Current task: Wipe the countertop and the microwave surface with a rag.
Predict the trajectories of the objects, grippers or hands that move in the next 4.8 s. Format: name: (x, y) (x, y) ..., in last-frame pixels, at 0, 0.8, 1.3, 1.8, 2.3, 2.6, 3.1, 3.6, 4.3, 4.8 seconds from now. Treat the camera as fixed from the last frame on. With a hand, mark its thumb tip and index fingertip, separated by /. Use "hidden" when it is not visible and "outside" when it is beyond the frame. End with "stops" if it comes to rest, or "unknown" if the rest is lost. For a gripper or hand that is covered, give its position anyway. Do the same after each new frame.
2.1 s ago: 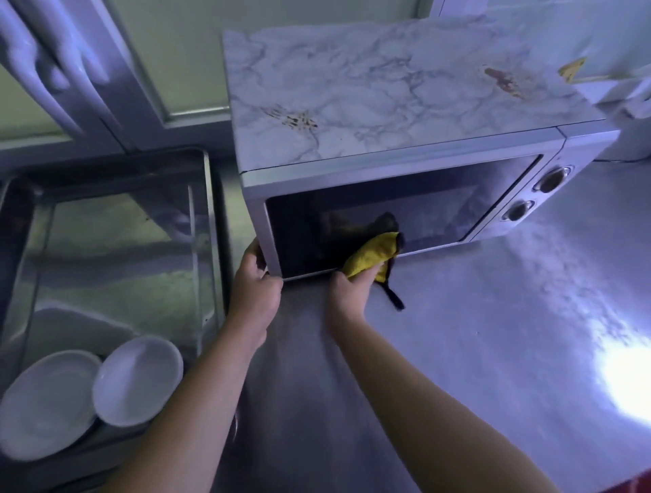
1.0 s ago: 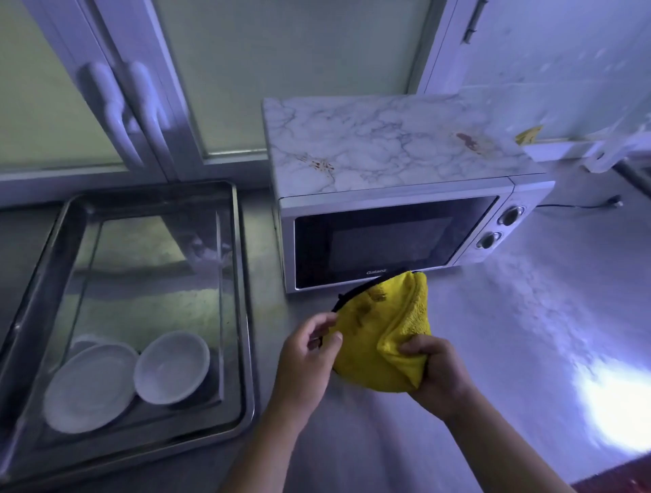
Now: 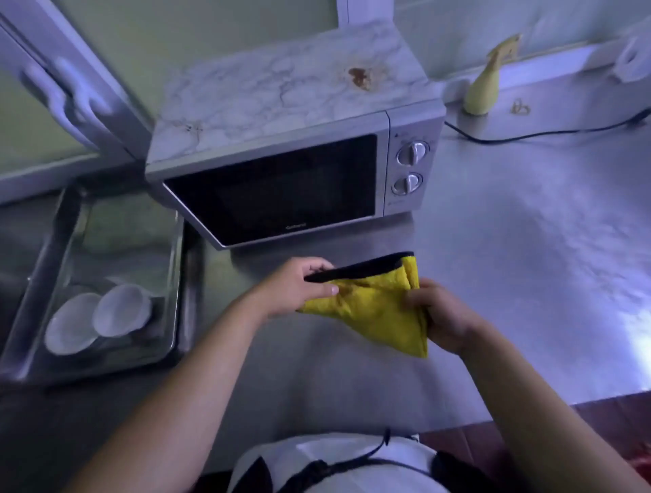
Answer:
yellow rag with black trim: (374, 304) (416, 287) (491, 189) (435, 89) (454, 90) (458, 90) (466, 145) (468, 143) (380, 83) (375, 82)
microwave with marble-patterned top: (295, 147) (295, 147) (295, 147) (292, 148) (296, 156) (297, 167) (291, 172) (293, 173) (286, 175) (286, 175)
left hand: (337, 291)/(338, 281) (384, 247)/(385, 235) (248, 157)/(269, 158) (162, 158)/(176, 166) (167, 189)/(185, 211) (167, 203)/(185, 210) (138, 186)/(151, 181) (140, 197)/(154, 197) (284, 128)/(283, 111) (285, 128)/(283, 108)
right hand: (397, 306)/(378, 294) (426, 246)/(401, 249) (523, 123)/(496, 142) (424, 86)/(422, 99) (430, 86)/(437, 92) (433, 84)/(441, 93) (442, 134)/(440, 156) (444, 136)/(443, 150) (349, 152)/(346, 108) (320, 92)/(333, 64)

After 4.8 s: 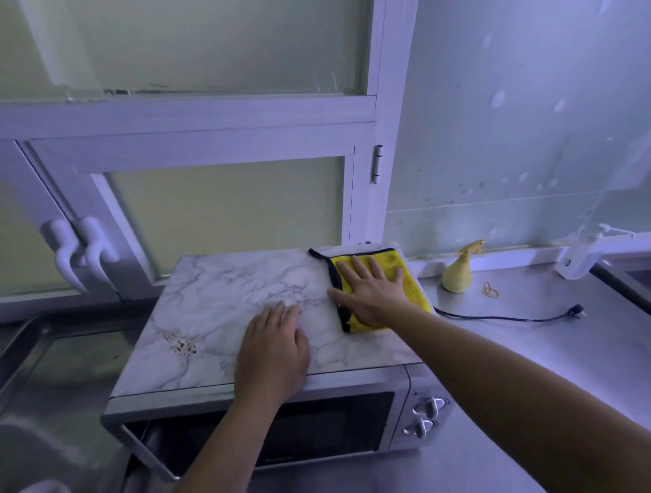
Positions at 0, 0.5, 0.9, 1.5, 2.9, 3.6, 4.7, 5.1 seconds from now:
yellow rag with black trim: (378, 285) (371, 261) (402, 320) (412, 343) (370, 378) (314, 291) (275, 388) (278, 395)
left hand: (297, 324)/(295, 300) (292, 325)/(294, 303) (293, 328)/(297, 306) (292, 329)/(294, 305) (241, 328)/(258, 292) (124, 350)/(138, 367) (122, 348)/(135, 351) (125, 347)/(137, 351)
right hand: (331, 289)/(341, 261) (331, 264)/(337, 241) (353, 329)/(354, 290) (387, 344)/(368, 312) (332, 405)/(319, 353) (275, 285)/(281, 260) (262, 437)/(242, 347) (266, 422)/(274, 353)

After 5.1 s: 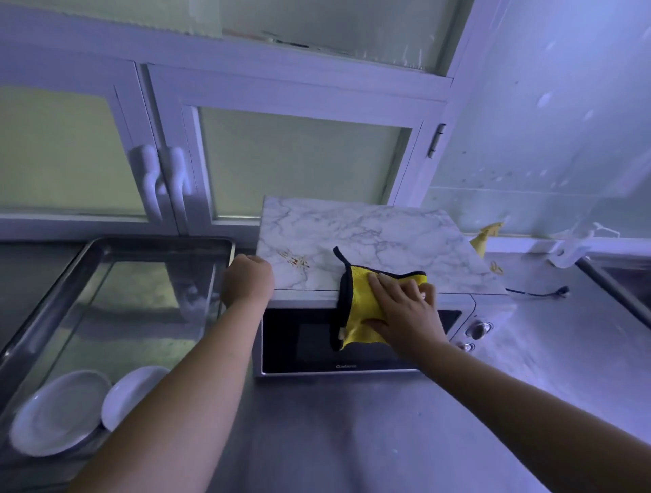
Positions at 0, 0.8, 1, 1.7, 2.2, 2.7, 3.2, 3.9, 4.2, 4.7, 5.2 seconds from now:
yellow rag with black trim: (376, 305) (410, 260) (384, 259) (275, 204) (288, 254) (348, 288) (513, 305) (433, 410) (357, 351) (288, 277) (291, 245)
left hand: (246, 258)/(245, 266) (247, 259)/(246, 265) (246, 260)/(250, 267) (232, 256)/(239, 252) (221, 246)/(234, 249) (255, 256)/(234, 249) (254, 257)/(251, 254) (436, 375)/(429, 351) (354, 315)/(344, 297) (315, 293)/(294, 261) (305, 251)/(284, 225)
right hand: (366, 324)/(373, 275) (414, 275)/(412, 251) (382, 282)/(375, 242) (262, 212)/(258, 194) (280, 272)/(262, 247) (338, 312)/(329, 271) (507, 302)/(509, 286) (443, 379)/(417, 362) (408, 370)/(391, 358) (387, 251)/(381, 246) (337, 257)/(339, 238)

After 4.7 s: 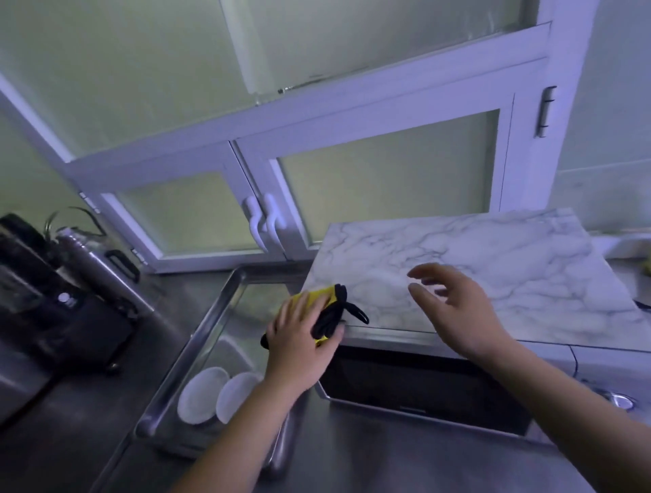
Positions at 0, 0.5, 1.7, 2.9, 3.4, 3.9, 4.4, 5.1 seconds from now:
yellow rag with black trim: (315, 310) (335, 275) (319, 315) (398, 313) (426, 212) (459, 294) (486, 244) (561, 264)
left hand: (341, 328)/(326, 294) (344, 282)/(332, 254) (355, 333)/(356, 289) (426, 341)/(436, 299) (455, 218)/(432, 203) (498, 321)/(499, 279) (525, 254)/(502, 226) (636, 288)/(619, 255)
right hand: (411, 284)/(404, 278) (371, 288)/(386, 264) (424, 260)/(422, 286) (542, 292)/(563, 259) (557, 283)/(564, 281) (585, 284)/(582, 292) (607, 278)/(600, 281) outside

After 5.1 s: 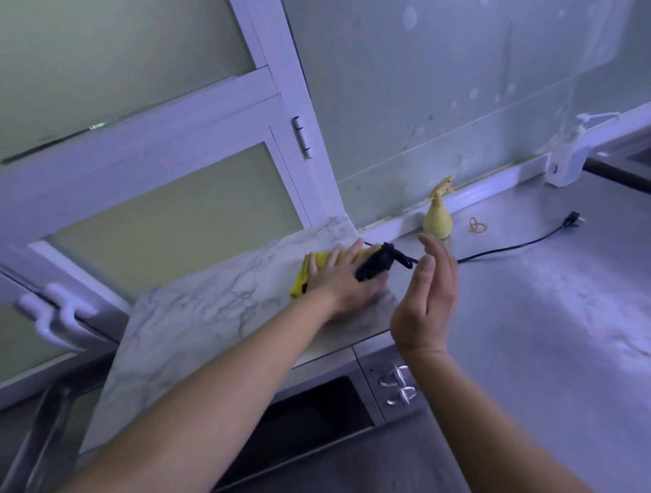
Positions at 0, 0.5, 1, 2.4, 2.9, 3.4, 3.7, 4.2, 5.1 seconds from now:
yellow rag with black trim: (341, 267) (436, 491) outside outside outside (368, 377) (412, 382) (423, 412) (376, 402)
left hand: (386, 271)/(377, 245) outside/(434, 443) outside (126, 488)/(96, 445) (251, 404)/(254, 353) (283, 365)/(285, 329) stops
right hand: (431, 257)/(417, 239) (489, 413)/(456, 409) outside outside outside (331, 377)/(375, 341) (379, 388)/(404, 365) (408, 401)/(402, 397) (341, 414)/(386, 386)

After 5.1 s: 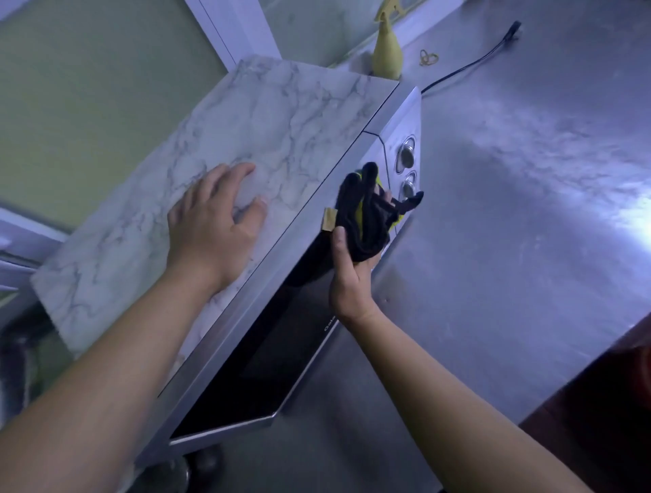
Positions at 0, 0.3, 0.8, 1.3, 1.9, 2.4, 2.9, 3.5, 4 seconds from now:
yellow rag with black trim: (366, 213) (385, 243) (417, 232) (370, 251) (373, 252) (364, 268) (370, 305) (345, 279) (355, 307)
right hand: (336, 227)/(371, 204) (363, 241)/(377, 238) (406, 225)/(393, 208) (341, 255)/(363, 243) (360, 253)/(355, 230) (337, 273)/(355, 264) (365, 292)/(365, 272) (311, 280)/(330, 263) (353, 286)/(341, 282)

